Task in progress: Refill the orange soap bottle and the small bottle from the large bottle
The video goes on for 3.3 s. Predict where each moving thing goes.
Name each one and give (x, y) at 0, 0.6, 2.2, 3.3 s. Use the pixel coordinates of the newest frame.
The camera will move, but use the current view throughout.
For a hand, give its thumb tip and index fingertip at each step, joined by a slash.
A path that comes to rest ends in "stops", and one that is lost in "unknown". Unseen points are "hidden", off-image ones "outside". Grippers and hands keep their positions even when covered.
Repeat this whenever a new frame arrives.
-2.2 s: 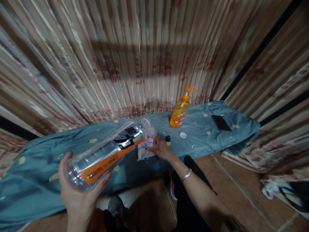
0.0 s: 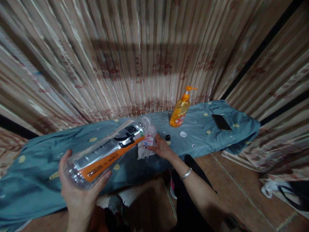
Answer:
large clear bottle with orange label: (107, 151) (107, 152) (110, 147) (98, 143)
small clear bottle with pink label: (150, 137) (150, 137) (148, 137) (142, 139)
left hand: (110, 171)/(67, 150) (110, 171)/(68, 151) (102, 161)/(98, 155) (86, 161)/(91, 151)
right hand: (148, 147)/(151, 140) (148, 147)/(151, 140) (148, 147)/(151, 141) (140, 151)/(142, 140)

